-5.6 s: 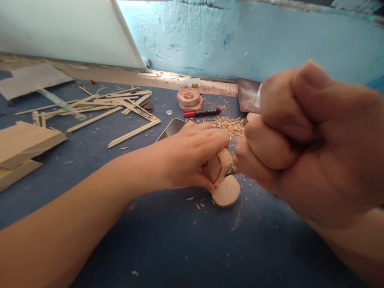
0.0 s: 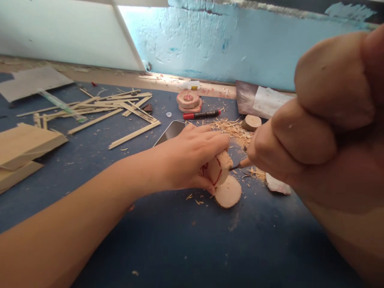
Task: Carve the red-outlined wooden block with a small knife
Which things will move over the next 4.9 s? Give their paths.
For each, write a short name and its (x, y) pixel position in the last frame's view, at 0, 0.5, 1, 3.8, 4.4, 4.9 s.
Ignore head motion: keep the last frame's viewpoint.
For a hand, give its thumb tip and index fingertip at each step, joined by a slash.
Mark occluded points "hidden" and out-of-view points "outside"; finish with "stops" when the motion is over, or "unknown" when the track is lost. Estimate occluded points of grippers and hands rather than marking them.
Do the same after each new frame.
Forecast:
small carving knife: (244, 164) (233, 172) hidden (216, 179) (228, 173) (234, 170)
left hand: (214, 187)/(219, 162) (216, 186)/(221, 162) (215, 187)/(219, 162) (214, 185)/(223, 164) (214, 186)/(222, 163) (213, 191)/(226, 153)

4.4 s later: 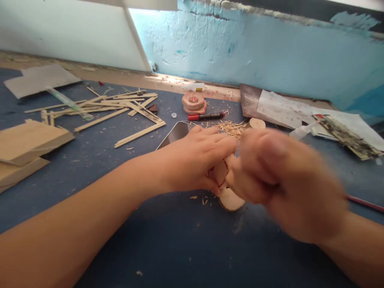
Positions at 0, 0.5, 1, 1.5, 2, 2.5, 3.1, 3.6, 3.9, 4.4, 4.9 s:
red-outlined wooden block: (221, 170) (225, 164) (221, 156) (233, 152) (229, 146) (226, 148) (226, 146) (226, 145) stops
small carving knife: (249, 173) (252, 170) (262, 164) (258, 163) (266, 148) (268, 148) (256, 147) (264, 148) (263, 148) (259, 146) (259, 145)
left hand: (221, 186)/(229, 164) (220, 191)/(235, 154) (219, 180)/(230, 138) (247, 181)/(225, 141) (248, 160)/(245, 149) (245, 164)/(242, 161) (244, 163)/(243, 160) (245, 162)/(242, 157) stops

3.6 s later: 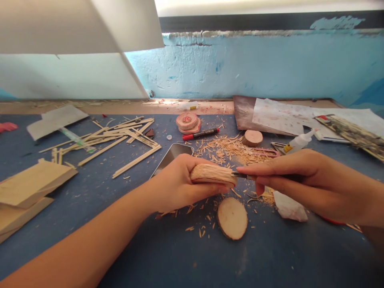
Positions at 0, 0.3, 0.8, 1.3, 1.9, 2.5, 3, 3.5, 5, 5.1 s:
small carving knife: (253, 178) (251, 177) (247, 174) (247, 173) (246, 176) (253, 176) (242, 179) (247, 177) (236, 179) (227, 184)
left hand: (233, 196)/(233, 186) (232, 195)/(233, 185) (230, 192)/(233, 183) (232, 192)/(233, 183) (233, 193)/(233, 184) (230, 198)/(232, 188) (231, 198)/(232, 190) (231, 198)/(234, 188) (234, 198)/(234, 193) (235, 201)/(230, 199)
right hand: (261, 183)/(235, 173) (259, 182)/(235, 173) (252, 185)/(232, 169) (250, 181)/(232, 165) (247, 180)/(229, 170) (260, 182)/(243, 177) (249, 183)/(233, 172) (256, 181)/(253, 180) (242, 185)/(240, 185) (241, 188)/(235, 188)

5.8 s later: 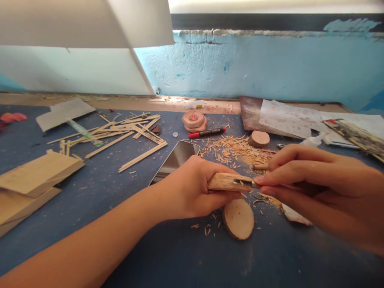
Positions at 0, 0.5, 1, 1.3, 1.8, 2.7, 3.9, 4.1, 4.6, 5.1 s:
red-outlined wooden block: (229, 182) (229, 182) (227, 179) (226, 180) (228, 187) (222, 179) (229, 174) (228, 174) (227, 176) (230, 180)
small carving knife: (253, 184) (254, 185) (250, 182) (249, 182) (242, 190) hidden (271, 174) (272, 172) (268, 175) (263, 175)
left hand: (242, 200)/(244, 193) (240, 200)/(245, 194) (242, 197)/(244, 192) (242, 196)/(242, 190) (240, 200)/(240, 198) (233, 197)/(242, 188) (245, 194)/(249, 183) (242, 193)/(248, 183) (243, 195)/(249, 188) (242, 200)/(250, 194)
right hand: (267, 192)/(258, 190) (271, 194)/(262, 193) (263, 189)/(257, 187) (259, 186)/(253, 184) (253, 191)/(250, 189) unknown

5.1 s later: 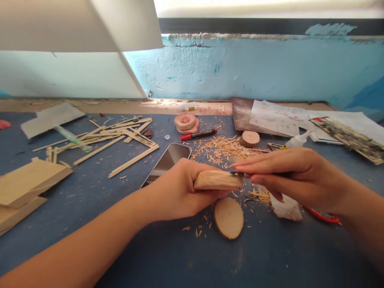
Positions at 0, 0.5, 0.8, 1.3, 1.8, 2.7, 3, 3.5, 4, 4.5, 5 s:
red-outlined wooden block: (218, 181) (217, 180) (218, 180) (219, 183) (217, 181) (217, 181) (216, 180) (223, 186) (221, 186) (221, 185) (223, 192)
small carving knife: (247, 175) (252, 175) (252, 174) (243, 179) (253, 175) (249, 176) (248, 174) (245, 178) (251, 178) (255, 178) (240, 183)
left hand: (229, 200)/(238, 194) (229, 199)/(237, 191) (230, 197)/(235, 191) (231, 201)/(237, 197) (230, 198)/(239, 189) (231, 199)/(235, 193) (231, 198)/(239, 190) (228, 204)/(239, 196) (224, 203)/(239, 194) (229, 203)/(240, 190) (225, 207)/(232, 206)
right hand: (252, 181)/(234, 174) (262, 177)/(247, 174) (260, 179)/(245, 177) (253, 184)/(239, 178) (263, 181)/(247, 179) (259, 181)/(240, 177) (258, 179)/(238, 172) (256, 182)/(239, 177) (265, 180)/(246, 178) (271, 183)/(251, 180) (256, 187)/(237, 183)

